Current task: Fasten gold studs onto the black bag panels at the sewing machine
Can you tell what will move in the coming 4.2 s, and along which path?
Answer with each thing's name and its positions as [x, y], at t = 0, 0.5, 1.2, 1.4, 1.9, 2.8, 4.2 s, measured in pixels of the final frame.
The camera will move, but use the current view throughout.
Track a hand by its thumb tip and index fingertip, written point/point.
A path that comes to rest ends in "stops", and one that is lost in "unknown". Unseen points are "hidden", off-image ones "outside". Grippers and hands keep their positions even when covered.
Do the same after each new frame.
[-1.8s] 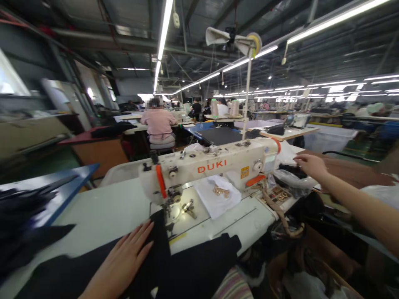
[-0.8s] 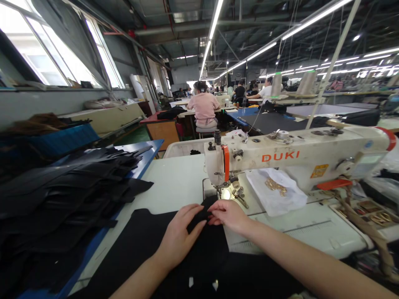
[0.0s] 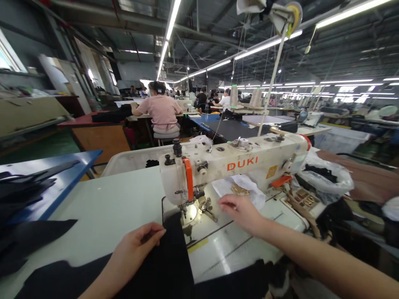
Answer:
small black fabric loop strip: [152, 233] [153, 229] [150, 235] [150, 240] [167, 232] [168, 235] [167, 241]
small gold D-ring: hidden hidden [225, 209] [192, 236] [170, 229] [169, 234] [169, 241]
left hand: [166, 231]/[164, 236] [168, 227]/[166, 232] [166, 230]/[165, 233] [165, 234]/[165, 238] [166, 234]/[162, 243] [169, 231]/[162, 235] [167, 244]/[163, 243]

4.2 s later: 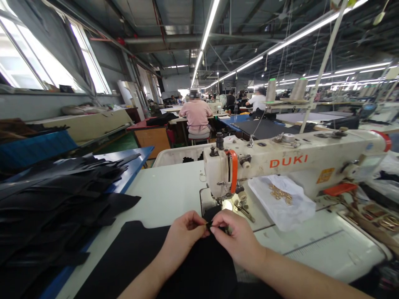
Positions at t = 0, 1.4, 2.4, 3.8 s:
small black fabric loop strip: [208, 226] [212, 221] [215, 224] [218, 216]
left hand: [208, 228]/[204, 227] [213, 227]/[210, 223] [215, 228]/[215, 228] [213, 236]/[214, 214]
right hand: [214, 229]/[213, 230] [217, 226]/[214, 227] [215, 230]/[216, 226] [220, 223]/[221, 226]

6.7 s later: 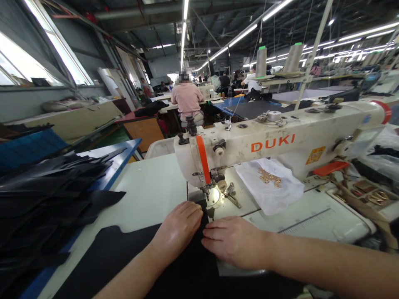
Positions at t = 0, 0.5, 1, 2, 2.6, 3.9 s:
black bag panel: [183, 274] [182, 275] [183, 275] [186, 271] [191, 250] [191, 251]
small black fabric loop strip: [204, 211] [205, 212] [205, 212] [205, 211] [207, 199] [207, 199]
left hand: [203, 218]/[204, 220] [204, 217]/[205, 220] [203, 217]/[206, 219] [204, 214]/[207, 213] [207, 200]/[209, 203] [206, 199]/[209, 199]
right hand: [211, 252]/[203, 248] [210, 252]/[203, 248] [211, 255]/[204, 249] [210, 229]/[207, 224] [213, 214]/[212, 213] [213, 216]/[211, 214]

